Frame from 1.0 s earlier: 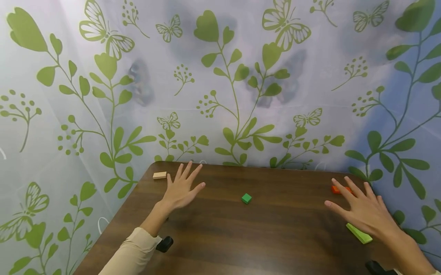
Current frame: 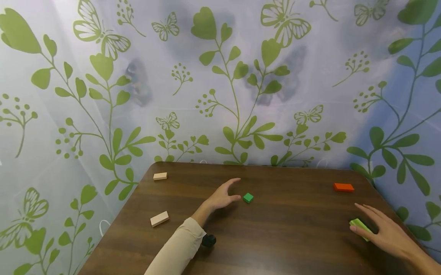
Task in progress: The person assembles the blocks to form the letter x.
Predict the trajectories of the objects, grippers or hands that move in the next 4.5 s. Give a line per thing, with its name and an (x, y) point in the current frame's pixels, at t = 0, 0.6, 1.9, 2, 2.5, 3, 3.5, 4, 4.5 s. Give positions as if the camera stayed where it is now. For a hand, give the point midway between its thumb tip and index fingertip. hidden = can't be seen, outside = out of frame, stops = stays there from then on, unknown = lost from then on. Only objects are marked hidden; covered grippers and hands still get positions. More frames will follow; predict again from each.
lime green block: (361, 229) (361, 229) (343, 220) (340, 218) (315, 209) (297, 206) (280, 205) (265, 202) (257, 202)
left hand: (244, 188) (251, 194) stops
right hand: (359, 214) (360, 224) (342, 218) (338, 216) (314, 209) (296, 206) (280, 206) (265, 202) (257, 203)

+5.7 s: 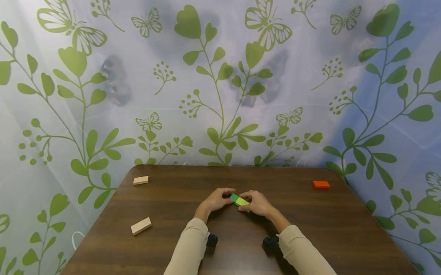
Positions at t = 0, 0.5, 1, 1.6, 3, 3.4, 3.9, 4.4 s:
plain wooden block: (141, 226) (141, 226) (141, 226) hidden (142, 224) (143, 223) (152, 218) (182, 209)
left hand: (237, 196) (236, 195) (221, 193) (175, 206) (143, 227) (144, 227) (155, 223) (183, 213)

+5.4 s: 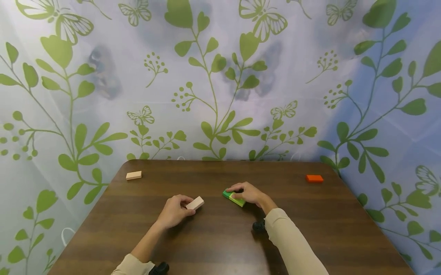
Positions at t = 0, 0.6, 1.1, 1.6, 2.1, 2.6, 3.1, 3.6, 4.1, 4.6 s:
plain wooden block: (194, 204) (203, 203) (211, 202) (216, 201) (220, 200) stops
left hand: (197, 208) (206, 208) (214, 206) (219, 206) (224, 203) (227, 203) (228, 203) (227, 204) (228, 202) (230, 196)
right hand: (232, 194) (232, 194) (232, 194) (232, 194) (232, 194) (232, 195) (232, 195) (232, 195) (236, 189) (247, 186)

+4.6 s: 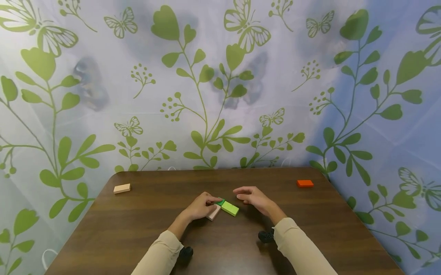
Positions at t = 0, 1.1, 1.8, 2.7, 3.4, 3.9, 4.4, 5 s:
red-orange block: (305, 183) (305, 183) hidden (302, 182) (303, 185) (298, 184) (280, 181) (261, 183)
right hand: (239, 194) (270, 179) (294, 178) (305, 182) (305, 186) (301, 186) (282, 183) (263, 184)

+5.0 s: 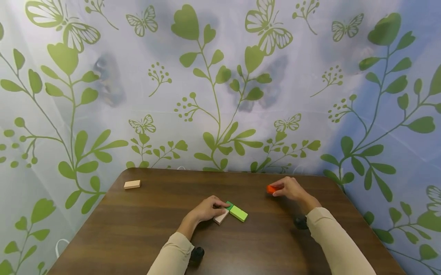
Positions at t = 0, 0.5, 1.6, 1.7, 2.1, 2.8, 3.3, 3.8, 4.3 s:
red-orange block: (273, 189) (260, 190) (241, 196) (240, 197) (237, 197) (234, 198) stops
right hand: (275, 190) (262, 192) (243, 198) (242, 198) (239, 200) (235, 203) (235, 202) (238, 196) (238, 205)

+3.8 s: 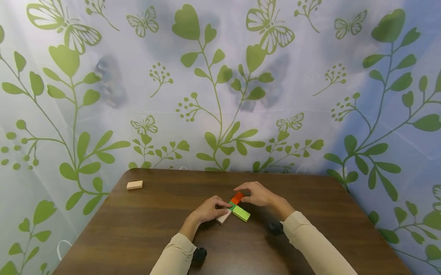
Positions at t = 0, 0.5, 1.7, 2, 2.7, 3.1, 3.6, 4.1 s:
left hand: (233, 211) (233, 210) (230, 203) (220, 199) (203, 200) (196, 198) (179, 192) (160, 189)
right hand: (241, 196) (241, 205) stops

